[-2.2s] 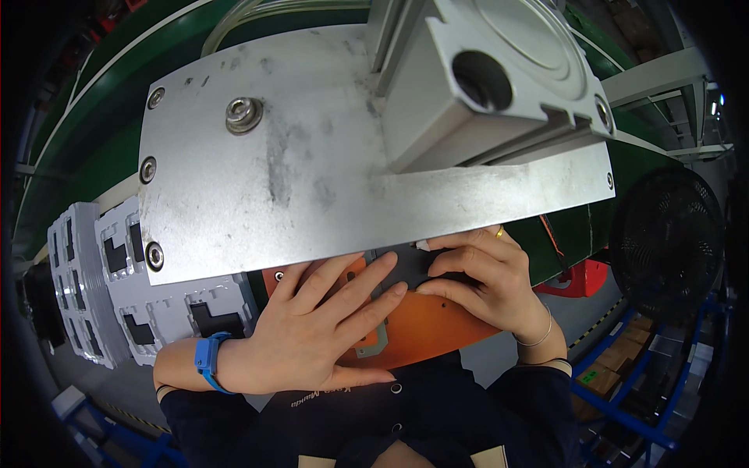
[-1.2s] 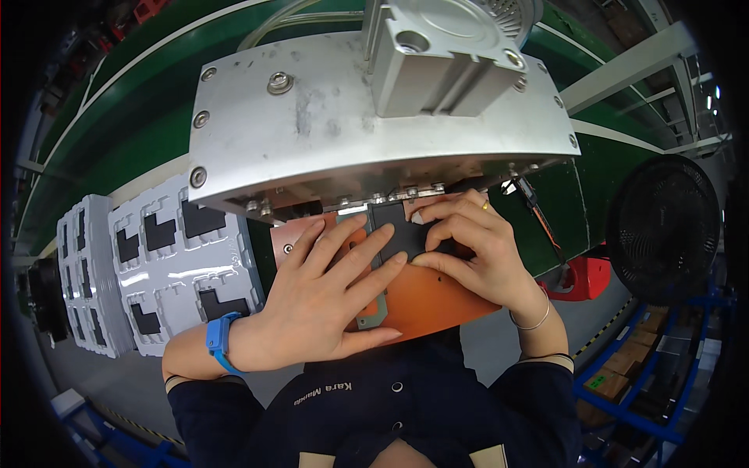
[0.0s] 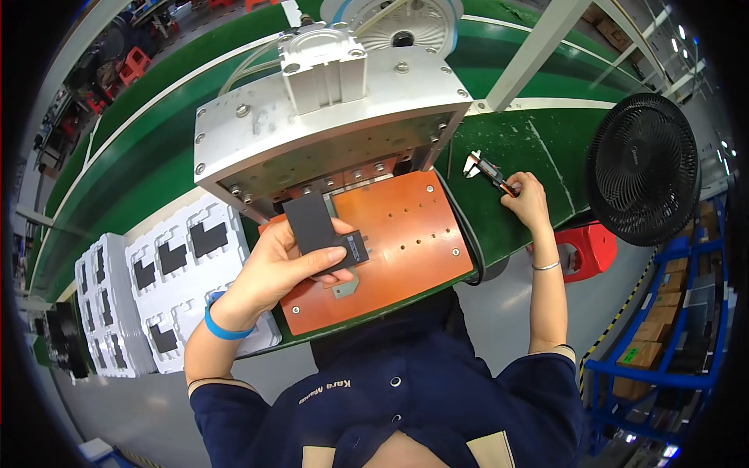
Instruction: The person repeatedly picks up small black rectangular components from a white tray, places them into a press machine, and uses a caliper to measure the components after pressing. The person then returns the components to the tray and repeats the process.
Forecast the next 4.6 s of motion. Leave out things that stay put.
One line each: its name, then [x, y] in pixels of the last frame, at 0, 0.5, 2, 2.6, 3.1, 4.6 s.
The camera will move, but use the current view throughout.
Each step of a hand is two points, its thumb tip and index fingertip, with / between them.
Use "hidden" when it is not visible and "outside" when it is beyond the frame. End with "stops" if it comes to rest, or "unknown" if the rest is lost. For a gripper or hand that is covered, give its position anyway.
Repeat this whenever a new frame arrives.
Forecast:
digital caliper: [497, 179] [463, 203] [409, 224] [410, 231] [410, 236] [502, 169]
black L-shaped component: [318, 234] [318, 239] [316, 240] [316, 239] [316, 239] [194, 326]
left hand: [340, 251]/[344, 231] [342, 253]/[347, 246] [338, 255]/[343, 250] [337, 253]/[341, 245] [338, 254]/[342, 246] [212, 330]/[193, 312]
right hand: [508, 197]/[513, 183] [473, 224]/[482, 182] [424, 239]/[429, 200] [424, 247]/[429, 208] [425, 251]/[428, 210] [499, 176]/[507, 164]

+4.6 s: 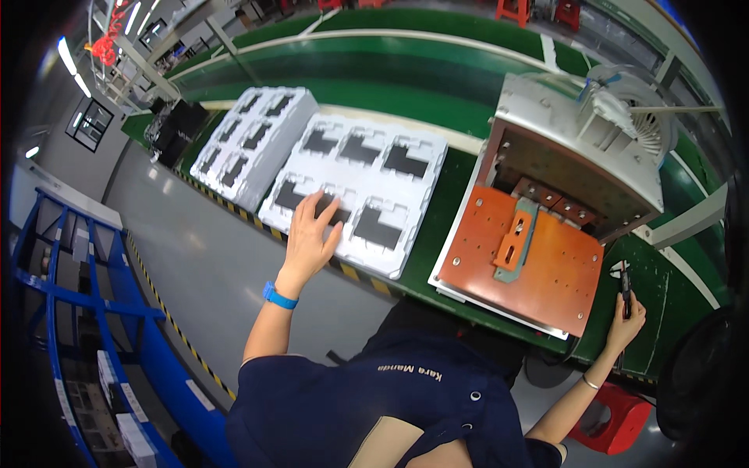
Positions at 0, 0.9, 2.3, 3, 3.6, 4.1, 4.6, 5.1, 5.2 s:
black L-shaped component: [405, 161] [405, 161] [405, 161] [405, 161] [405, 161] [405, 161] [403, 162] [405, 171] [460, 196]
left hand: [337, 227]/[335, 202] [294, 149]/[287, 166] [210, 162]/[196, 169] [242, 180]/[235, 169] [280, 166]/[267, 145] [345, 139]/[339, 131] [345, 136]/[339, 136] [337, 128]/[326, 132] [335, 122]/[323, 128]
right hand: [621, 296]/[632, 292] [614, 294]/[627, 287] [624, 298]/[634, 290] [620, 292]/[631, 285] [644, 287]/[660, 280] [425, 206]/[422, 187] [414, 179]/[425, 163] [428, 183]/[428, 169] [474, 218]/[480, 192]

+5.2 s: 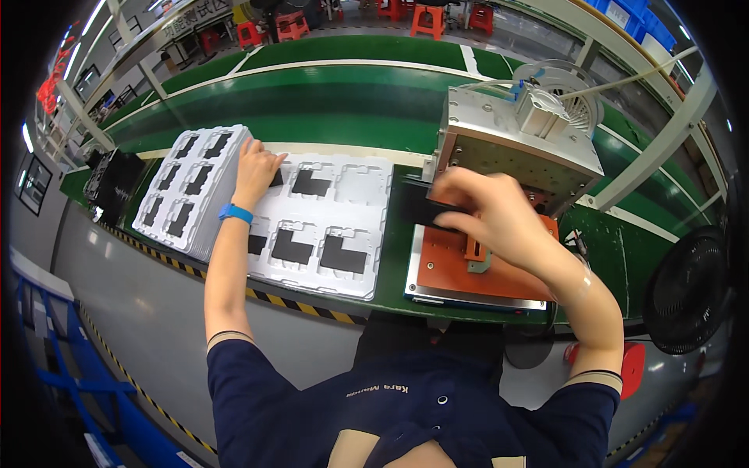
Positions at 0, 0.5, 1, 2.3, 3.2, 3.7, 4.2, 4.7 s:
black L-shaped component: [426, 205] [508, 248] [504, 250] [503, 252] [500, 232] stops
black L-shaped component: [275, 178] [346, 212] stops
left hand: [283, 155]/[271, 163] [360, 187]/[346, 192] [470, 327]/[497, 264] [471, 328]/[494, 268] [467, 317]/[492, 255] [471, 319]/[491, 258] stops
right hand: [442, 223]/[444, 198] [517, 252]/[518, 238] [507, 242]/[504, 228] [509, 249]/[501, 226] [513, 256]/[517, 235] [512, 259]/[518, 240] stops

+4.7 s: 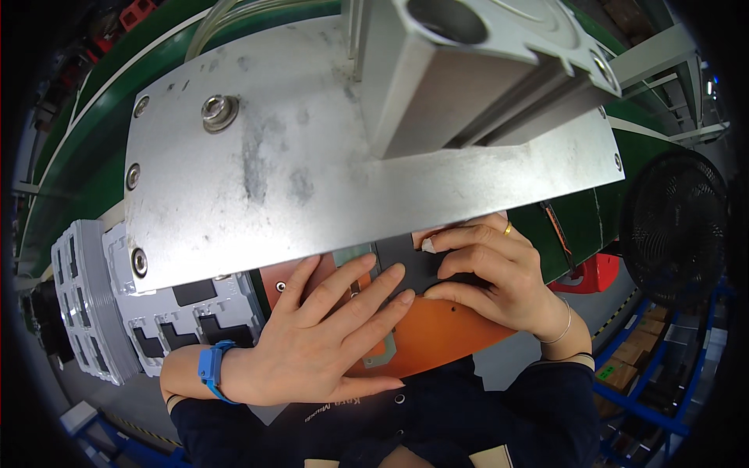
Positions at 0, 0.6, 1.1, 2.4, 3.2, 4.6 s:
digital caliper: [554, 225] [554, 225] [554, 225] [499, 293] [496, 302] [488, 312]
black L-shaped component: [405, 264] [422, 263] [413, 370] [370, 306] [368, 304] [357, 308]
left hand: [398, 388]/[401, 301] [391, 363]/[394, 291] [412, 399]/[430, 336] [396, 320]/[392, 290] [392, 319]/[392, 290] [387, 312]/[381, 299]
right hand: [432, 294]/[447, 270] [441, 288]/[455, 265] [502, 311]/[513, 297] [497, 306]/[530, 270] [495, 308]/[528, 281] [487, 309]/[519, 285]

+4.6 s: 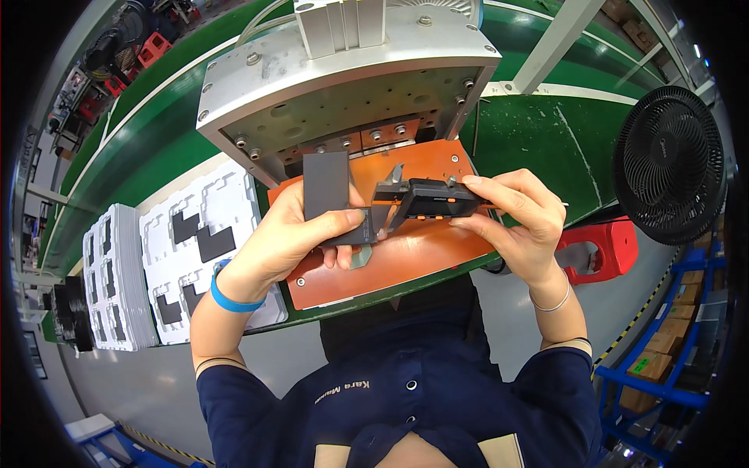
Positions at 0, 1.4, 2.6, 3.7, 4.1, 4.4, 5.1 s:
digital caliper: [440, 199] [543, 150] [518, 150] [511, 161] stops
black L-shaped component: [332, 200] [157, 225] [156, 244] stops
black L-shaped component: [215, 243] [215, 243] [214, 232] [404, 233] [402, 231] [396, 228] [394, 228]
left hand: [358, 211]/[358, 211] [156, 239]/[155, 214] [227, 236]/[223, 214] [403, 295]/[412, 242] [402, 327]/[418, 259] stops
right hand: [455, 220]/[464, 176] [540, 165]/[547, 145] [522, 158]/[527, 145] [416, 219]/[403, 198] [407, 201]/[390, 189] [409, 214]/[388, 199] [407, 220]/[397, 207]

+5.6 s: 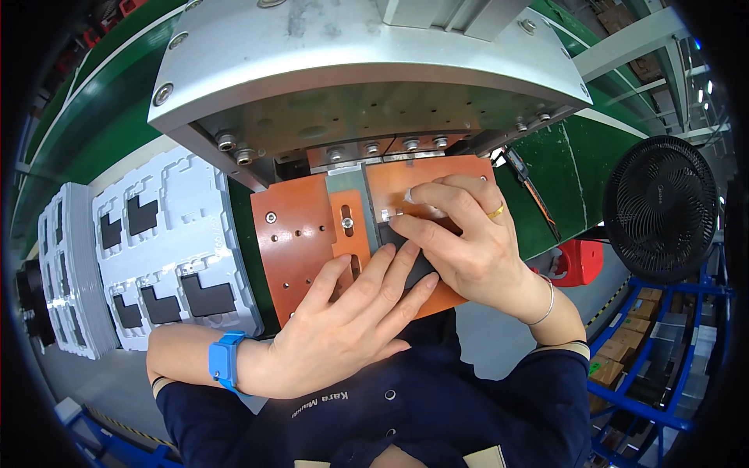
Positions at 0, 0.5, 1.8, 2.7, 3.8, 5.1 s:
digital caliper: [529, 186] [529, 186] [529, 186] [529, 186] [529, 186] [556, 193]
black L-shaped component: [407, 255] [409, 259] [393, 209] [400, 217] [410, 203] [344, 243]
left hand: [394, 342]/[423, 281] [393, 343]/[422, 282] [402, 348]/[399, 244] [405, 336]/[399, 244] [387, 302]/[396, 231] [374, 266]/[370, 245]
right hand: [422, 240]/[406, 217] [419, 240]/[397, 215] [423, 242]/[421, 209] [423, 242]/[428, 213] [426, 232]/[433, 207] [545, 217]/[562, 181]

